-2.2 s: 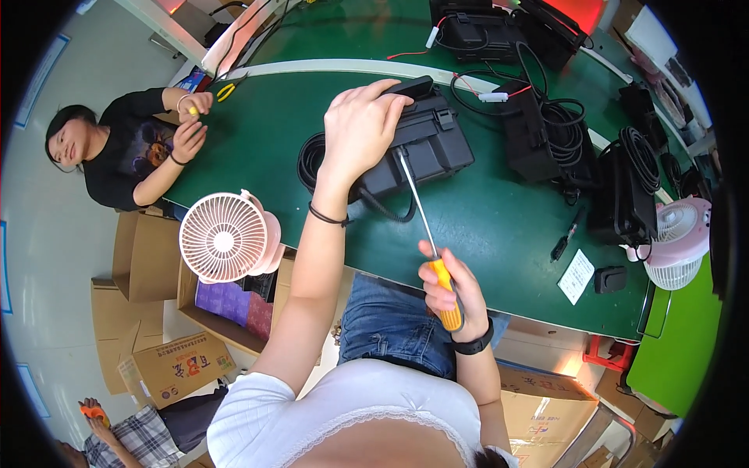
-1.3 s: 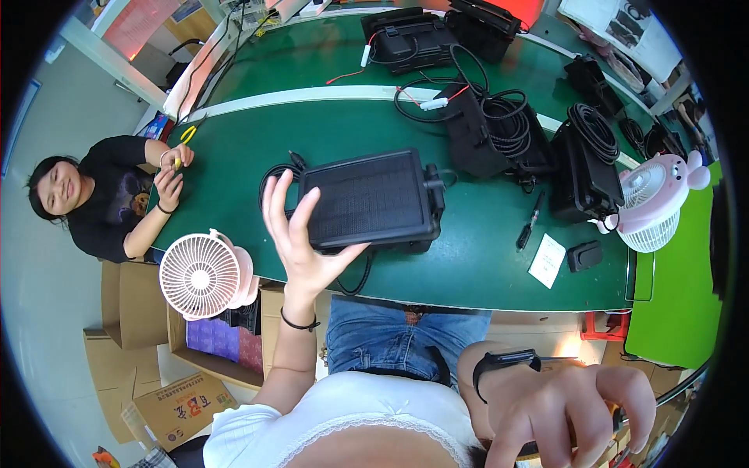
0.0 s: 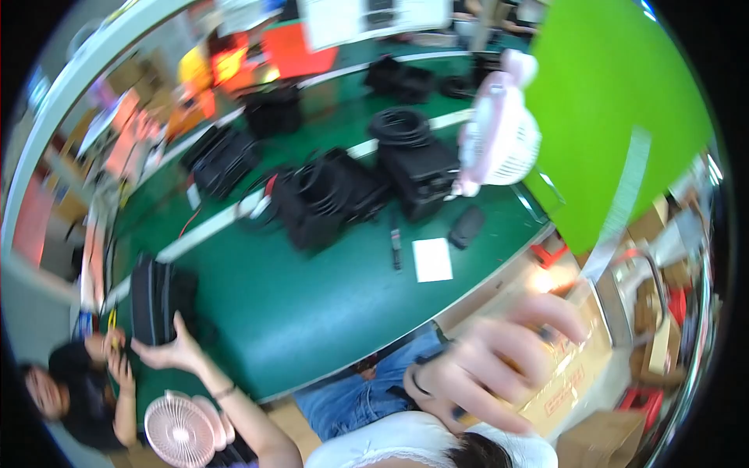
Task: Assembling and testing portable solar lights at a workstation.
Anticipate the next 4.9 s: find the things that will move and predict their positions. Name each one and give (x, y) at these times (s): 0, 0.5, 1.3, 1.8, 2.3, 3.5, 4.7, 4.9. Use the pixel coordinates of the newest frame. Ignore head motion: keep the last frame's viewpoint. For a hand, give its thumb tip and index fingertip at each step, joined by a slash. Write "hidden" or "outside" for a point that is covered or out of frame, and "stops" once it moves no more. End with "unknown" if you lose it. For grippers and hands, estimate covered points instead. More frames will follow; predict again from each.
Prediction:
yellow-handled screwdriver: (550, 328) (300, 257) (290, 267) (292, 276) (319, 252) (341, 247) (337, 299) (339, 299)
black solar light box: (161, 301) (122, 334) stops
black solar light box: (222, 160) (222, 160) (222, 160) (203, 167) (181, 207) (197, 324) (257, 309) (259, 307)
coiled black cable: hidden hidden hidden hidden hidden (219, 310) (166, 346) (166, 347)
left hand: (172, 310)/(133, 335) (192, 244)/(169, 230) (199, 207)/(176, 197) (211, 207)/(185, 191) (214, 217)/(188, 221) (257, 345)/(233, 335) (181, 347)/(152, 339) (231, 366)/(222, 360)
right hand: (566, 324)/(580, 330) (292, 263)/(293, 245) (289, 274)/(288, 261) (292, 281)/(288, 268) (307, 257)/(307, 254) (322, 242)/(323, 235) (322, 303)/(325, 289) (324, 306)/(328, 290)

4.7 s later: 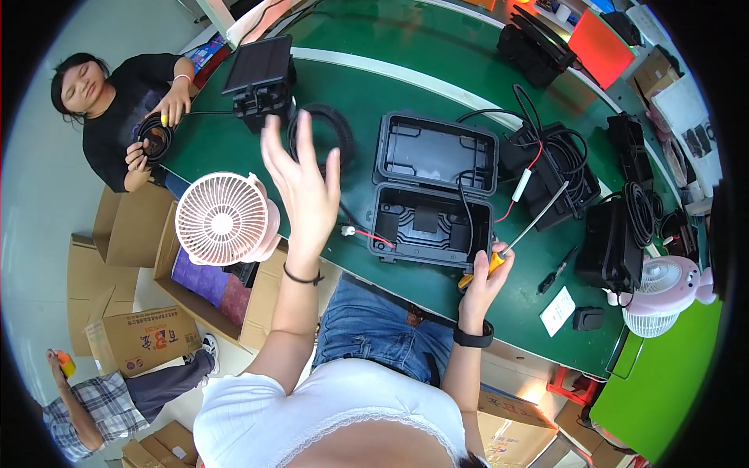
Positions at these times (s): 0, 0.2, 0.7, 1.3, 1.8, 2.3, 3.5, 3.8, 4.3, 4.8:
yellow-handled screwdriver: (494, 262) (492, 263) (493, 260) (493, 259) (489, 260) (491, 257) (496, 258) (482, 249) (508, 238) (501, 210)
black solar light box: (433, 197) (434, 196) (436, 197) (434, 194) (431, 192) (432, 193) (422, 191) (425, 181) stops
left hand: (334, 152)/(315, 116) (357, 214)/(352, 199) (381, 250)/(389, 236) (428, 222)/(436, 208) (455, 282)/(468, 248) (396, 139)/(390, 115) (389, 244)/(389, 202) (395, 227)/(394, 176) stops
right hand: (481, 251)/(495, 245) (477, 253)/(493, 247) (479, 251)/(492, 245) (478, 250)/(490, 245) (473, 251)/(488, 246) (477, 248)/(489, 244) (474, 247)/(491, 241) (467, 238)/(479, 231) (477, 231)/(500, 219) (475, 192)/(492, 200)

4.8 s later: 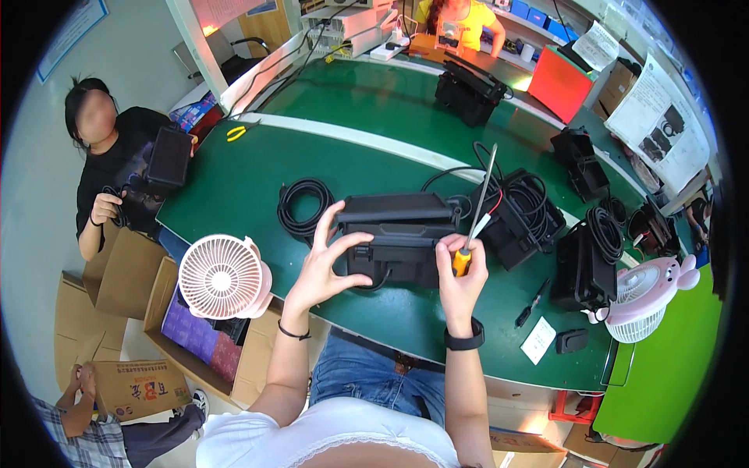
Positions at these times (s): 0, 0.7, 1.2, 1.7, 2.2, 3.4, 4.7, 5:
yellow-handled screwdriver: (463, 256) (463, 261) (462, 269) (461, 268) (461, 265) (452, 262) (421, 305) (422, 306)
black solar light box: (398, 239) (401, 234) (401, 237) (403, 234) (398, 242) (399, 238) (389, 210) (389, 210)
left hand: (372, 286)/(366, 241) (369, 274)/(350, 249) (369, 276)/(358, 253) (362, 241)/(325, 197) (367, 261)/(334, 218) (402, 256)/(418, 218) (369, 187)/(377, 178) (370, 187)/(377, 178)
right hand: (438, 244)/(454, 249) (431, 262)/(458, 255) (433, 268)/(457, 261) (435, 265)/(458, 255) (442, 259)/(455, 256) (432, 252)/(445, 257) (421, 311)/(425, 288) (421, 310)/(425, 287)

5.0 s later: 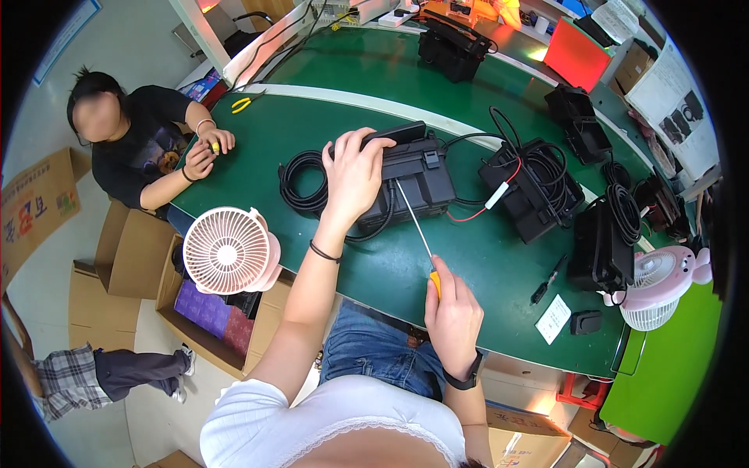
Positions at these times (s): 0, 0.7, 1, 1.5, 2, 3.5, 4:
yellow-handled screwdriver: (435, 277) (429, 278) (423, 279) (441, 271) (431, 280) (517, 299) (496, 261)
black solar light box: (401, 175) (399, 174) (399, 172) (398, 172) (401, 172) (396, 207) (391, 242)
left hand: (381, 152)/(389, 143) (377, 149)/(387, 143) (375, 148)/(384, 144) (369, 150)/(377, 147) (374, 152)/(381, 150) (391, 228)/(393, 220) (393, 287)/(397, 288)
right hand: (435, 282)/(439, 257) (442, 272)/(417, 254) (434, 273)/(415, 253) (439, 279)/(446, 257) (444, 278)/(425, 259) (502, 298)/(506, 284) (469, 251)/(490, 245)

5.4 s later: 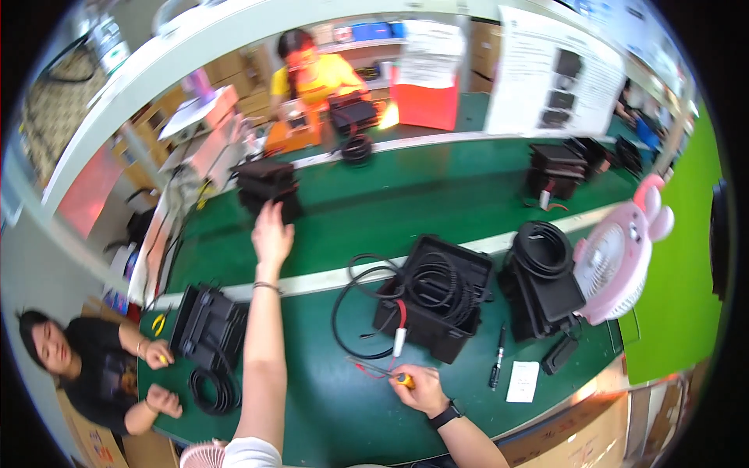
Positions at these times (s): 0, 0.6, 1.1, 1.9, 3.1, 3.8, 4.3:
yellow-handled screwdriver: (400, 378) (392, 371) (403, 370) (448, 391) (439, 408) stops
black solar light box: (268, 190) (275, 231) (309, 387) (334, 466) (352, 409) (351, 408) (355, 414)
left hand: (288, 225)/(277, 202) (274, 249)/(261, 246) (312, 381)/(297, 384) (329, 434)/(302, 423) (266, 430)/(241, 418) (385, 454)/(377, 441) (330, 419)/(314, 402)
right hand: (388, 380)/(395, 370) (380, 375)/(388, 362) (388, 369)/(397, 355) (428, 395)/(436, 381) (415, 414)/(429, 396) stops

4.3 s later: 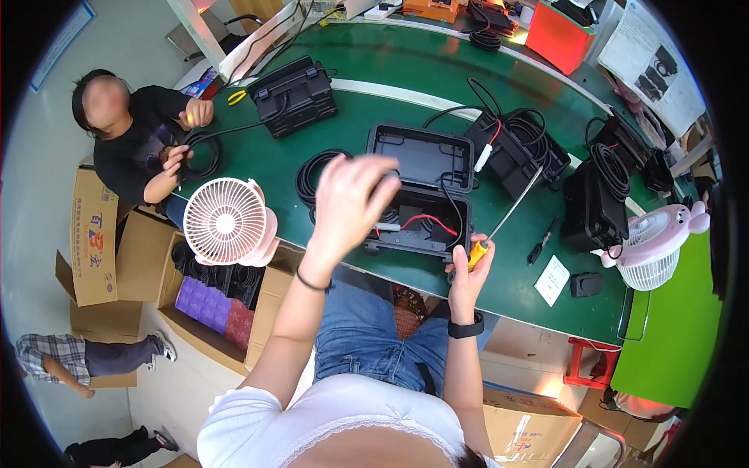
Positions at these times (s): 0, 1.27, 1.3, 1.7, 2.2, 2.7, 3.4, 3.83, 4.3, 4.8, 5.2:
yellow-handled screwdriver: (479, 250) (476, 253) (477, 253) (483, 260) (484, 266) (482, 263) (481, 264) (479, 257) (476, 246) (481, 220) (479, 211)
black solar light box: (419, 195) (414, 196) (414, 197) (415, 203) (414, 196) (407, 197) (409, 195) (411, 197) (407, 190) (401, 192) (401, 196)
left hand: (397, 184)/(389, 164) (366, 210)/(358, 175) (365, 211)/(358, 177) (357, 241)/(359, 224) (365, 158)/(359, 126) (380, 268)/(351, 146) (382, 236)/(352, 147) (378, 223)/(353, 158) (374, 203)/(345, 148) (364, 219)/(348, 173) (370, 228)/(352, 186)
right hand: (456, 246)/(473, 236) (454, 250)/(471, 238) (454, 250)/(470, 238) (455, 258)/(476, 249) (454, 263)/(479, 254) (455, 260)/(476, 251) (456, 258)/(475, 253) (455, 251)/(472, 249) (462, 234)/(468, 236) (463, 206)/(473, 211) (459, 196)/(471, 203)

